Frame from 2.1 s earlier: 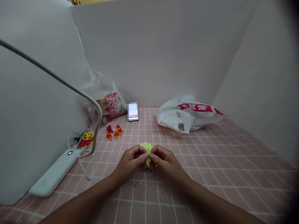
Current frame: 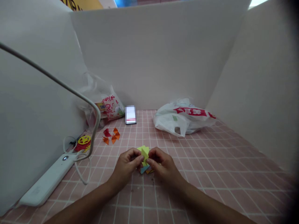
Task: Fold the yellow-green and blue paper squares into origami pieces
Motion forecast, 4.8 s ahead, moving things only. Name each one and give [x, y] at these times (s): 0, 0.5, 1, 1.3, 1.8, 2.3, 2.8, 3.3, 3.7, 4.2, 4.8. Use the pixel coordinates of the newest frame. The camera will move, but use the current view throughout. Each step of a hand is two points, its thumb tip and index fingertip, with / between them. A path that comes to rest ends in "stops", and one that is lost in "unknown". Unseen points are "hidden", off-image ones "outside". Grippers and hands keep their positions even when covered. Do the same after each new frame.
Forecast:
left hand: [145, 156]/[142, 159] [142, 156]/[139, 158] [143, 157]/[139, 159] [143, 157]/[139, 159] [142, 158]/[142, 159] [141, 159]/[143, 162] [141, 159]/[145, 162] [142, 159]/[144, 162] [142, 162]/[143, 165] [143, 162]/[144, 168] [143, 162]/[144, 168]
right hand: [146, 159]/[150, 161] [151, 158]/[148, 158] [149, 159]/[147, 159] [147, 159]/[144, 162] [147, 157]/[146, 158] [146, 157]/[147, 161] [146, 156]/[148, 161] [148, 156]/[150, 162] [144, 162]/[146, 163] stops

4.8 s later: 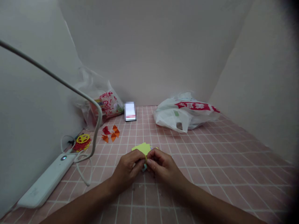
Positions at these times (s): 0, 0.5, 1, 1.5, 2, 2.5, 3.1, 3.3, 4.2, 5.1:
folded yellow-green origami paper: [146, 159] [146, 160] [146, 161] [148, 154] [148, 157] [146, 156] [147, 161] [147, 162] [147, 166] [147, 168]
left hand: [144, 160]/[145, 166] [144, 159]/[145, 166] [143, 161]/[144, 166] [140, 157]/[142, 160] [142, 158]/[145, 160] [144, 153]/[141, 154] [145, 159]/[146, 161] [144, 157]/[144, 156] [147, 159]/[145, 156] [145, 158]/[144, 151]
right hand: [145, 160]/[148, 163] [146, 159]/[148, 163] [148, 160]/[148, 165] [150, 153]/[153, 157] [148, 155]/[154, 159] [148, 160]/[152, 170] [144, 161]/[152, 163] [145, 157]/[150, 164] [143, 161]/[149, 161] [143, 162]/[145, 164]

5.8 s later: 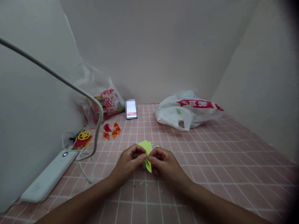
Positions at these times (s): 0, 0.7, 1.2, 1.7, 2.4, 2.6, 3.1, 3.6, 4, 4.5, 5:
folded yellow-green origami paper: [148, 162] [147, 162] [146, 162] [147, 163] [147, 164] [147, 165] [145, 153] [147, 153] [148, 155] stops
left hand: [147, 155]/[145, 154] [144, 155]/[143, 157] [146, 156]/[145, 156] [147, 156]/[146, 156] [145, 156]/[144, 159] [145, 158]/[144, 160] [141, 150]/[137, 153] [145, 160]/[141, 161] [145, 165]/[142, 166] [145, 165]/[142, 167] [145, 166]/[143, 162]
right hand: [146, 156]/[151, 160] [147, 157]/[151, 161] [146, 159]/[151, 162] [146, 158]/[151, 163] [146, 159]/[151, 164] [146, 160]/[151, 164] [146, 158]/[150, 159] [148, 156]/[151, 153] stops

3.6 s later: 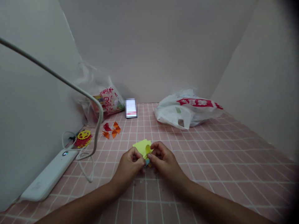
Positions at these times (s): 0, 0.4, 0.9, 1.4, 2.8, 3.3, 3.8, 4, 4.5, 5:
folded yellow-green origami paper: [147, 152] [148, 153] [148, 153] [148, 154] [148, 155] [148, 156] [146, 158] stops
left hand: [144, 158]/[141, 159] [145, 163]/[142, 165] [144, 163]/[142, 165] [145, 164]/[142, 160] [148, 167]/[144, 160] [149, 166]/[145, 160] [145, 152]/[143, 153] [149, 154]/[146, 156] stops

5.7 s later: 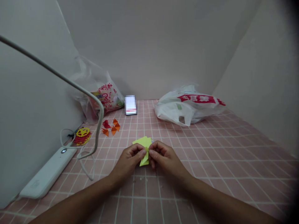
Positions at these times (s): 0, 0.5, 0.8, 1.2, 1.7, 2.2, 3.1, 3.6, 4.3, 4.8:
right hand: [148, 150]/[150, 153] [147, 152]/[151, 153] [146, 153]/[151, 152] [149, 148]/[151, 154] [146, 152]/[150, 153] [145, 157]/[149, 153] [146, 158]/[149, 156] [145, 156]/[148, 159] stops

